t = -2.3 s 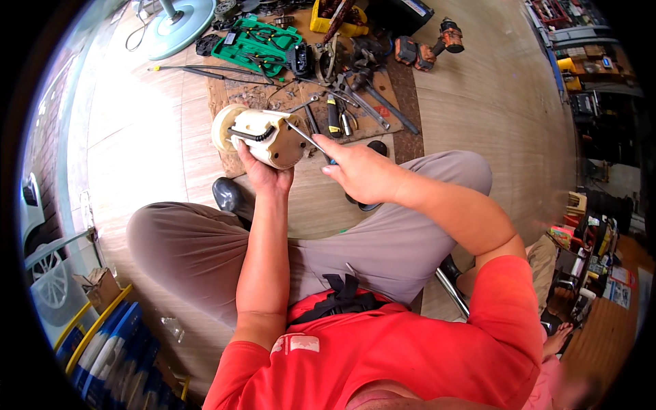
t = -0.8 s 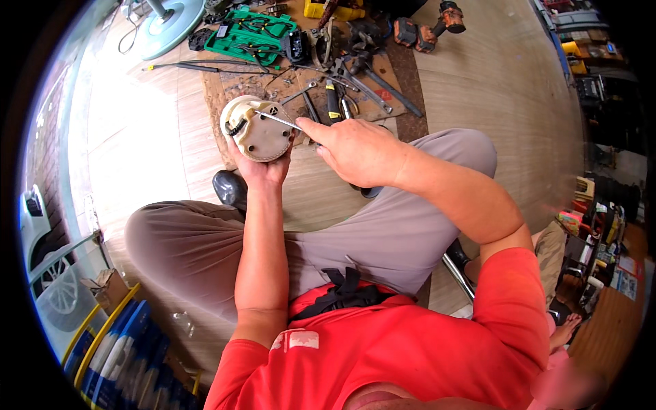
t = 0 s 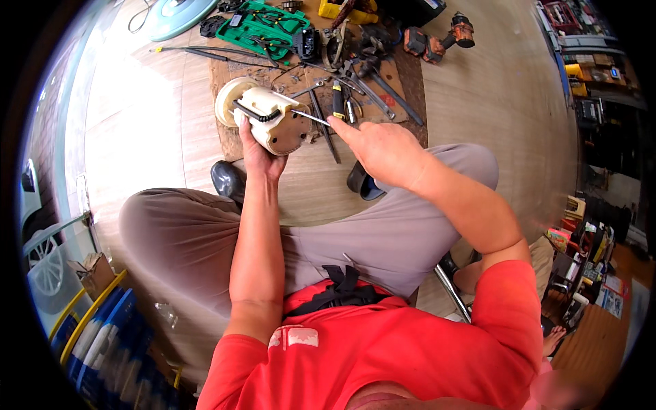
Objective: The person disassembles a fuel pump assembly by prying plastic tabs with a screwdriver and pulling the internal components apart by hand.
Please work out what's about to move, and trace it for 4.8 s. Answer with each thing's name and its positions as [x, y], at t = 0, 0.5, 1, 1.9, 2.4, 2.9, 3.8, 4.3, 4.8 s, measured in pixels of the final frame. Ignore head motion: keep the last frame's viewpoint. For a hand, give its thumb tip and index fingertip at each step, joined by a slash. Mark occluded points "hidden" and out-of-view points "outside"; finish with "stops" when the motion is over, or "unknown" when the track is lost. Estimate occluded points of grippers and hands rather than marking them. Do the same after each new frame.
cream plastic fuel pump assembly: [263, 117] [267, 117] [266, 114] [259, 118] [263, 119] [254, 118] [263, 119] [252, 124] [251, 124]
blue-handled screwdriver: [336, 128] [349, 125] [344, 129] [335, 128] [328, 129] [335, 127] [329, 121] [330, 123] [324, 123]
left hand: [241, 116]/[265, 102] [246, 117]/[269, 102] [253, 115]/[260, 105] [243, 119]/[255, 104] [239, 117]/[262, 99] [236, 119]/[251, 101] [238, 118]/[261, 102] [237, 125]/[244, 116] [237, 124]/[246, 113]
right hand: [358, 146]/[337, 120] [367, 142]/[343, 116] [365, 146]/[341, 125] [363, 146]/[332, 125] [351, 148]/[319, 127] [358, 141]/[335, 121] [357, 137]/[330, 115] [350, 142]/[332, 117] [349, 140]/[326, 115]

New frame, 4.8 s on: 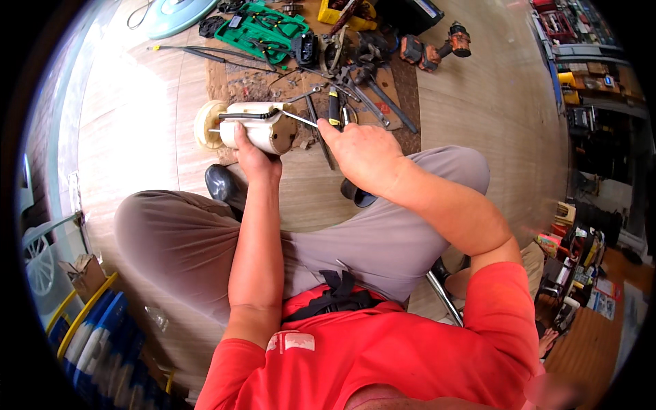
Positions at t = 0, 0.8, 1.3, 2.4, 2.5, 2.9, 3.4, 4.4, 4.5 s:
cream plastic fuel pump assembly: [248, 127] [262, 118] [267, 117] [257, 112] [258, 114] [275, 121] [279, 118] [291, 125] [292, 125]
blue-handled screwdriver: [324, 129] [330, 122] [331, 135] [354, 143] [356, 147] [359, 159] [364, 162] stops
left hand: [235, 127]/[244, 116] [234, 125]/[260, 103] [240, 123]/[264, 102] [251, 123]/[241, 108] [254, 125]/[243, 109] [270, 134]/[257, 111] [277, 132]/[259, 105] [278, 137]/[270, 114] [278, 137]/[270, 114]
right hand: [348, 147]/[326, 122] [343, 142]/[331, 107] [355, 153]/[339, 121] [374, 159]/[374, 144] [376, 161]/[376, 148] [377, 171]/[382, 162] [378, 171]/[385, 170] stops

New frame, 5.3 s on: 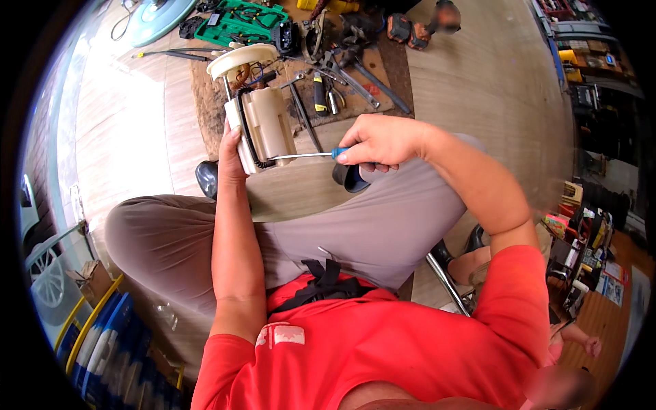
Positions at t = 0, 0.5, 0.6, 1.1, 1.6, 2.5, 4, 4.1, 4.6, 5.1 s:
cream plastic fuel pump assembly: [254, 111] [262, 110] [263, 110] [266, 111] [257, 108] [268, 103] [288, 91] [288, 91] [290, 89] [283, 84]
blue-handled screwdriver: [331, 154] [337, 131] [335, 134] [338, 131] [333, 168] [348, 96] [332, 106] [335, 103] [348, 99] [341, 100]
left hand: [238, 127]/[244, 106] [234, 117]/[257, 106] [234, 117]/[258, 106] [246, 119]/[257, 103] [239, 120]/[245, 98] [245, 119]/[256, 98] [310, 135]/[256, 83] [310, 135]/[255, 83] [310, 138]/[257, 82] [309, 135]/[250, 86]
right hand: [342, 160]/[350, 167] [364, 139]/[350, 121] [365, 141]/[350, 122] [365, 135]/[354, 122] [361, 166]/[347, 155] [391, 87]/[385, 57] [312, 113]/[316, 85] [314, 113]/[316, 87] [327, 112]/[327, 92] [319, 109]/[319, 86]

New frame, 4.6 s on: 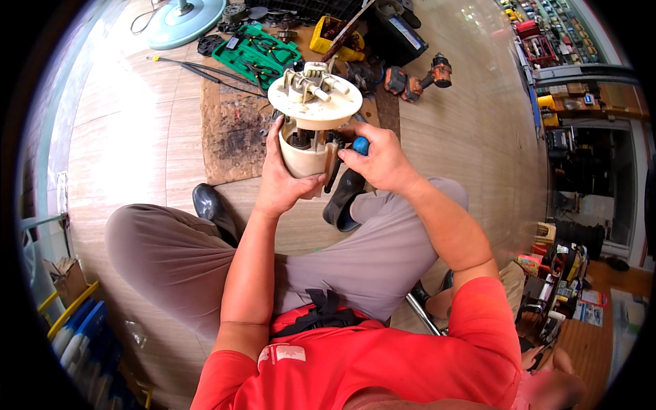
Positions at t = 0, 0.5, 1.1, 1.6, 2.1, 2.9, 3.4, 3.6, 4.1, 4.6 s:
cream plastic fuel pump assembly: [311, 129] [307, 124] [310, 133] [307, 136] [307, 136] [324, 137] [324, 136] [326, 137] [324, 142] [333, 144]
blue-handled screwdriver: [360, 147] [358, 146] [360, 139] [355, 142] [412, 127] [421, 129] [427, 129] [418, 116] [364, 134] [377, 126]
left hand: [323, 177]/[280, 117] [322, 174]/[273, 120] [324, 175]/[284, 121] [323, 174]/[286, 124] [324, 170]/[284, 127] [336, 185]/[298, 129] [337, 185]/[295, 127] [337, 185]/[297, 127] [339, 186]/[300, 127] [342, 190]/[308, 126]
right hand: [342, 155]/[342, 137] [338, 152]/[339, 131] [339, 148]/[343, 136] [334, 149]/[339, 135] [424, 101]/[427, 87] [499, 110]/[473, 109] [469, 97]/[458, 100] [389, 118]/[397, 100] [349, 136]/[348, 93] [364, 123]/[365, 98]

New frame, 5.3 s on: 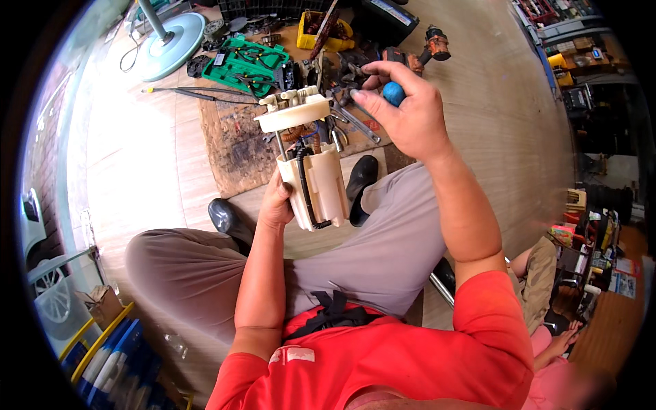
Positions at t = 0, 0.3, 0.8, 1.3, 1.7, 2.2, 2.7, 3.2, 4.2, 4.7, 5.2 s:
cream plastic fuel pump assembly: [305, 160] [304, 151] [313, 131] [311, 127] [311, 130] [309, 133] [277, 134] [270, 142] [285, 147] [280, 152] [282, 153]
blue-handled screwdriver: [393, 94] [377, 114] [367, 133] hidden hidden hidden [344, 142] [322, 157] [352, 131] [337, 148] [336, 153]
left hand: [286, 187]/[297, 150] [308, 192]/[289, 140] [335, 181]/[278, 136] [331, 172]/[263, 139] [328, 172]/[262, 143] [327, 173]/[263, 139] [311, 165]/[254, 136] [294, 158]/[253, 140] [270, 186]/[283, 141] [244, 170]/[280, 142] [252, 180]/[283, 145]
right hand: [357, 97]/[364, 72] [343, 122]/[357, 111] [338, 145]/[332, 130] [328, 148]/[323, 126] [327, 149]/[316, 123] [323, 148]/[313, 126] [320, 157]/[324, 147] [304, 172]/[317, 159] [325, 141]/[329, 120] [311, 164]/[309, 131] [314, 172]/[308, 131]

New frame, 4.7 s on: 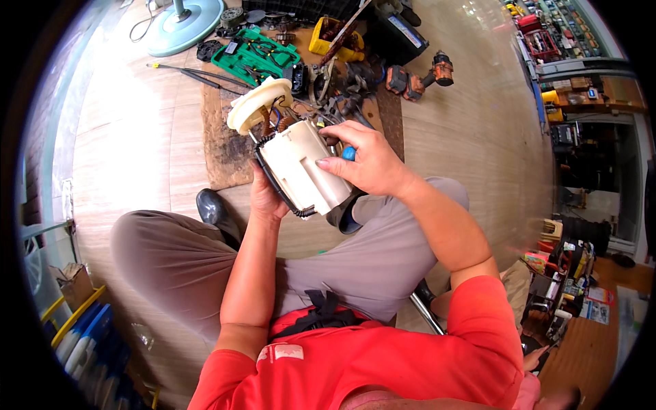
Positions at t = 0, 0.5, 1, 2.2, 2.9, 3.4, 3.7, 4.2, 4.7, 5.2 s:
cream plastic fuel pump assembly: [290, 150] [293, 151] [304, 146] [302, 172] [287, 165] [303, 152] [303, 149] [298, 155] [308, 159] [308, 159]
blue-handled screwdriver: [350, 154] [349, 159] [370, 149] [359, 172] [353, 169] [341, 165] [338, 160] [333, 152] [341, 147] [351, 153]
left hand: [250, 162]/[287, 140] [258, 173]/[290, 143] [309, 201]/[301, 144] [286, 174]/[286, 148] [263, 166]/[274, 144] [293, 161]/[293, 141] [293, 159]/[293, 142] [289, 156]/[291, 143] [279, 147]/[298, 138] [284, 156]/[296, 142]
right hand: [324, 165]/[325, 133] [325, 174]/[324, 133] [346, 170]/[348, 137] [338, 200]/[343, 170] [333, 193]/[340, 170] [317, 173]/[313, 158] [312, 161]/[310, 144] [312, 156]/[315, 154] [320, 151]/[323, 146] [325, 158]/[325, 157]

